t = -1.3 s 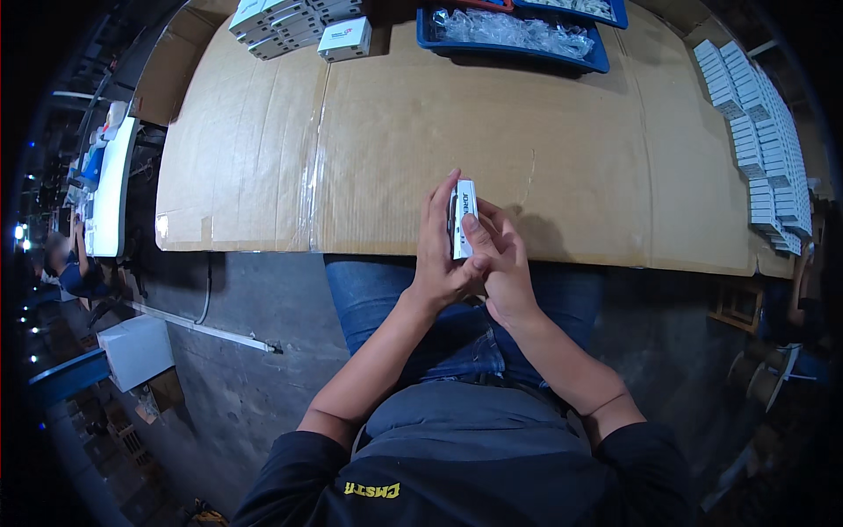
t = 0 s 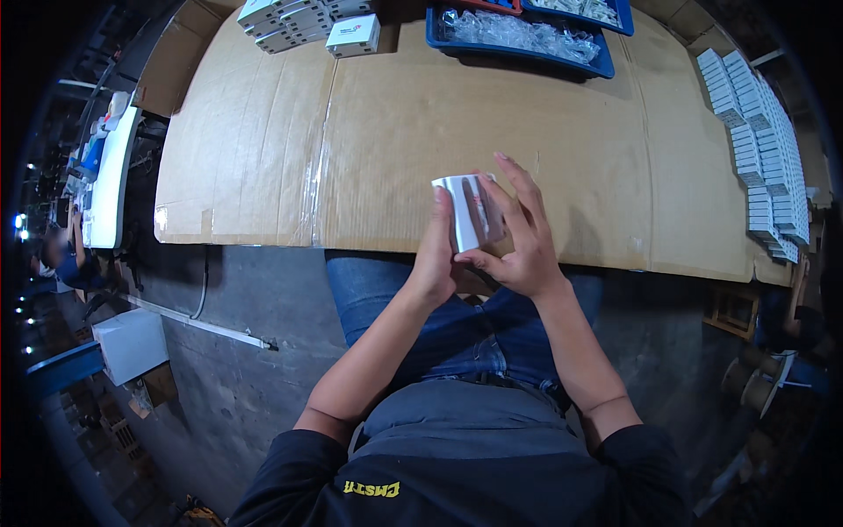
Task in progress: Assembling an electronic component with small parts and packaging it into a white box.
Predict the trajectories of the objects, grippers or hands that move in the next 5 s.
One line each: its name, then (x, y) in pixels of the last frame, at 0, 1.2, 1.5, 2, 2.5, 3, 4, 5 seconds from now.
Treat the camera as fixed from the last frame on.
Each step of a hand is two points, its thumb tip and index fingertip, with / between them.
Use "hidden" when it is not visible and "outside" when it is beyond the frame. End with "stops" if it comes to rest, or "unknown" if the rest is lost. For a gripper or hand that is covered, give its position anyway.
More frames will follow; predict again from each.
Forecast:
small white cardboard box: (469, 212) (461, 194) (457, 193) (457, 194) (456, 197) (475, 199) (443, 212) (514, 291)
left hand: (430, 189)/(474, 183) (447, 187)/(465, 175) (456, 189)/(473, 184) (459, 190)/(477, 196) (449, 193)/(474, 203) (489, 237)/(450, 163) (440, 226)/(433, 167) (528, 332)/(537, 230)
right hand: (459, 257)/(481, 182) (486, 225)/(481, 180) (481, 225)/(477, 189) (483, 218)/(479, 190) (483, 219)/(476, 193) (499, 200)/(484, 195) (465, 251)/(464, 206) (523, 256)/(483, 244)

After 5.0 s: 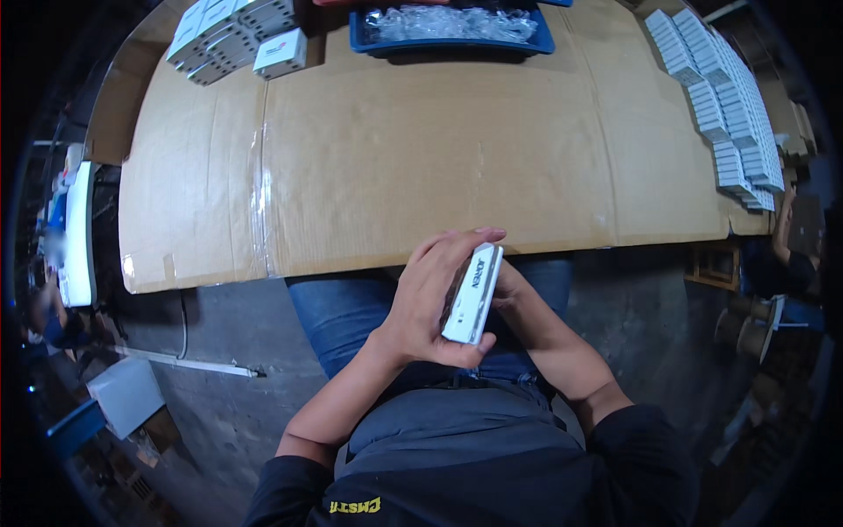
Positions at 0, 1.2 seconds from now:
small white cardboard box: (472, 294) (418, 233)
left hand: (490, 335)/(484, 231) (378, 195)/(432, 205)
right hand: (478, 256)/(438, 249) (421, 275)/(431, 200)

